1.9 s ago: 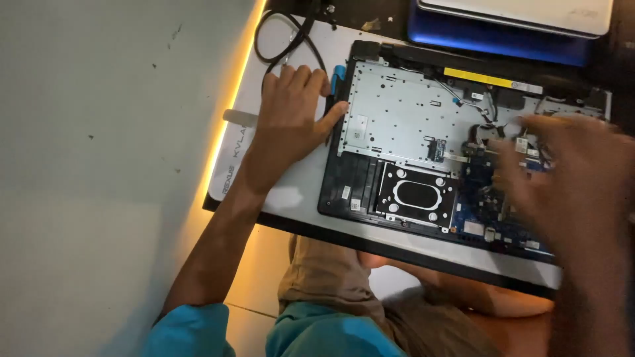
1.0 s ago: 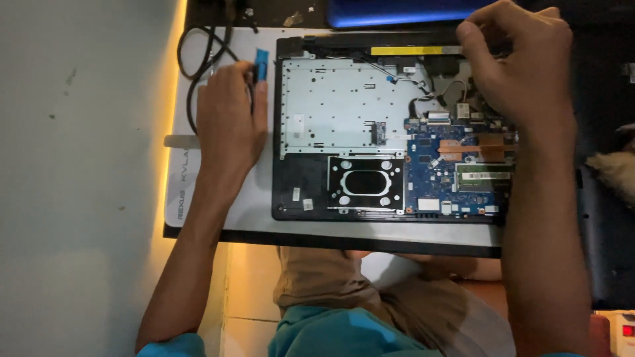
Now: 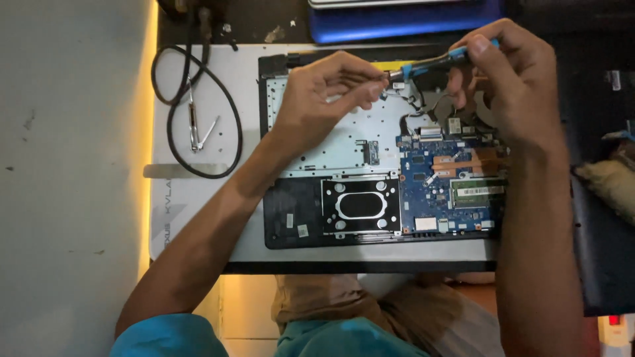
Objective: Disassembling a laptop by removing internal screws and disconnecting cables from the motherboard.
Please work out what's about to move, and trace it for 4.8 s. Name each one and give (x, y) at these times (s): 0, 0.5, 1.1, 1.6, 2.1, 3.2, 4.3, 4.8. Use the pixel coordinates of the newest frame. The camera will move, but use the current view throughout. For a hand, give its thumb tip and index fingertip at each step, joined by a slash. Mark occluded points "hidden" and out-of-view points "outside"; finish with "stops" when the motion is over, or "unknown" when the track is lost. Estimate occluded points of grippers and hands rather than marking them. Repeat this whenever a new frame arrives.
blue and black screwdriver: (437, 62) (417, 96) (415, 97) (417, 94) (434, 76) (413, 129) (399, 145) (400, 133)
left hand: (378, 94)/(381, 76) (380, 101)/(381, 88) (377, 97)/(372, 83) (380, 95)/(374, 95) (375, 94)/(371, 96) (376, 158)/(368, 153) (372, 168)/(376, 160) (378, 168)/(380, 160)
right hand: (473, 43)/(459, 50) (430, 92)/(419, 118) (424, 92)/(415, 122) (427, 90)/(416, 121) (452, 85)/(428, 68) (400, 124)/(409, 125) (403, 141)/(432, 132) (384, 134)/(454, 128)

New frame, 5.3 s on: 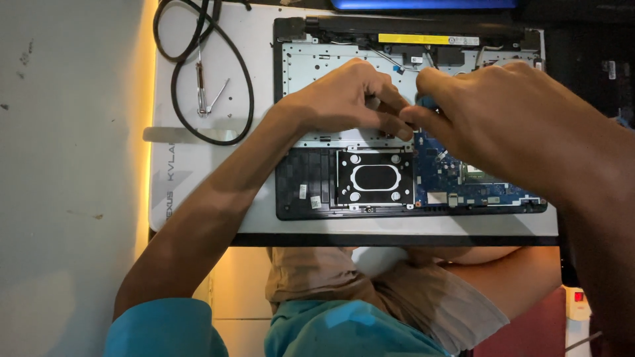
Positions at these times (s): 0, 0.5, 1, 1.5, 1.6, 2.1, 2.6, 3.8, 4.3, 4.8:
blue and black screwdriver: (425, 105) (423, 107) (425, 109) (430, 99) (430, 99) (436, 98) (427, 103) (420, 99) (428, 98) (426, 93)
left hand: (406, 141)/(409, 127) (407, 141)/(409, 127) (407, 129)/(407, 124) (408, 137)/(408, 119) (411, 126)/(423, 114) (418, 133)/(408, 121) (416, 122)/(424, 120) (419, 144)/(405, 112) (414, 134)/(394, 113) (407, 129)/(393, 107)
right hand: (418, 113)/(451, 112) (424, 120)/(451, 118) (420, 114)/(436, 105) (445, 92)/(476, 91) (448, 92)/(474, 90) (436, 115)/(450, 84) (435, 89)/(464, 81) (413, 105)/(448, 83) (421, 102)/(451, 77) (413, 93)/(448, 73)

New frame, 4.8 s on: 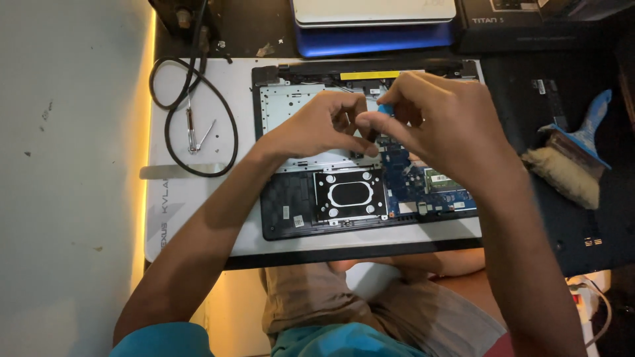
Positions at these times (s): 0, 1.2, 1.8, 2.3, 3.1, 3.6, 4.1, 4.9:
blue and black screwdriver: (377, 121) (368, 122) (376, 129) (378, 134) (373, 140) (375, 137) (378, 135) (422, 72)
left hand: (369, 153)/(354, 135) (381, 156)/(375, 134) (371, 161)/(365, 140) (356, 159)/(358, 153) (347, 156)/(353, 154) (349, 161)/(340, 160) (351, 157)/(352, 155) (209, 69)/(208, 72)
right hand: (367, 122)/(391, 104) (356, 124)/(375, 98) (382, 126)/(374, 97) (385, 136)/(377, 111) (383, 139)/(369, 112) (371, 126)/(383, 112) (383, 129)/(379, 110) (432, 68)/(436, 57)

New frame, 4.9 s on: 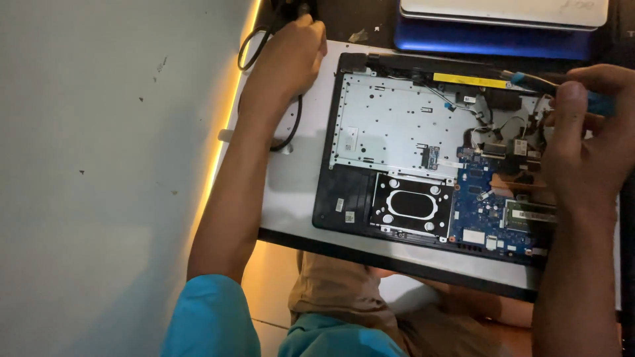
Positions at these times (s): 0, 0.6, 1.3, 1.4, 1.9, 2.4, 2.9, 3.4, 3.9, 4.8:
blue and black screwdriver: (556, 90) (564, 105) (549, 108) (547, 109) (557, 106) (497, 145) (481, 163) (477, 165) (475, 167) (480, 166)
small connector circuit board: (430, 158) (430, 158) (435, 154) (434, 153) (435, 153) (435, 155) (433, 158) (436, 156) (437, 157) (386, 101)
left hand: (316, 50)/(314, 53) (426, 129)/(432, 98) (426, 166)/(429, 143) (425, 166)/(429, 143) (427, 167)/(431, 143) (425, 168)/(431, 143) (424, 171)/(429, 147) (426, 168)/(434, 161) (429, 169)/(429, 164) (372, 117)/(384, 93)
right hand: (571, 87)/(582, 76) (587, 91)/(602, 77) (566, 91)/(575, 79) (561, 92)/(573, 80) (566, 88)/(572, 93) (469, 152)/(471, 139) (454, 178)/(453, 157) (453, 178)/(451, 154) (455, 180)/(451, 159) (450, 174)/(448, 153)

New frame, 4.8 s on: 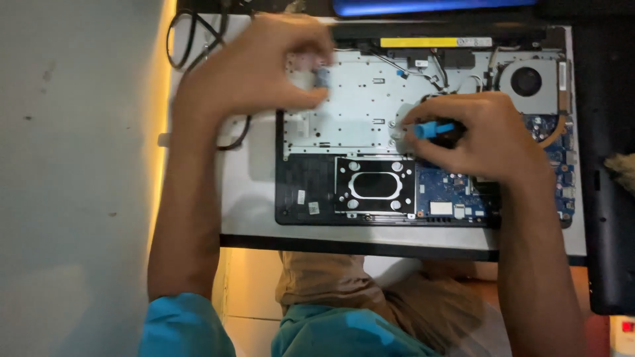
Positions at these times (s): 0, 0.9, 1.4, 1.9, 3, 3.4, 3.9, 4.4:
blue and black screwdriver: (442, 130) (443, 125) (567, 125) outside (451, 87) (517, 27) (537, 54) (451, 139)
small connector circuit board: (320, 77) (320, 96) (495, 75) (620, 59) outside stops
left hand: (314, 96)/(322, 66) (317, 117)/(327, 92) (447, 174)/(471, 109) (431, 131)/(434, 125) (410, 87)/(380, 105) (391, 125)/(390, 120) (399, 138)/(391, 132) (395, 137)/(388, 137)
right hand: (411, 143)/(406, 122) (422, 131)/(421, 111) (510, 124)/(509, 123) outside (447, 98)/(450, 72) (498, 41)/(502, 16) (529, 64)/(532, 23) (438, 154)/(423, 140)

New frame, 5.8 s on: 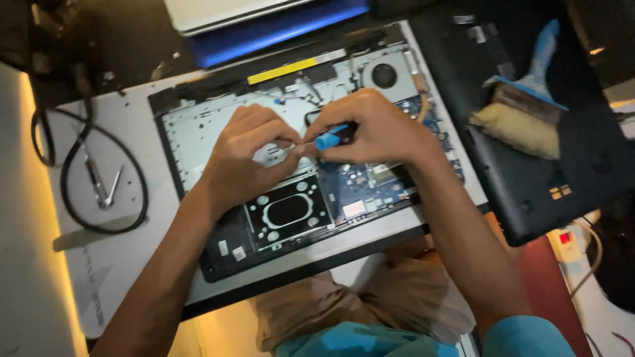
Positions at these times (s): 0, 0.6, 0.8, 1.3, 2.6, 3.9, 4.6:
blue and black screwdriver: (337, 136) (396, 78) (493, 23) (505, 16) (354, 58) (342, 126) (346, 124)
short white ribbon cable: (297, 147) (398, 79) (426, 60) (483, 22) (468, 25) stops
left hand: (302, 152)/(298, 145) (301, 149)/(302, 138) (302, 149)/(303, 139) (310, 150)/(310, 139) (297, 147)/(300, 134) (306, 133)/(303, 139) (312, 129)/(304, 130)
right hand: (318, 157)/(308, 143) (382, 95)/(384, 85) (466, 39)/(474, 33) (484, 30)/(504, 17) (346, 54)/(345, 50) (346, 148)/(330, 126) (340, 144)/(326, 128)

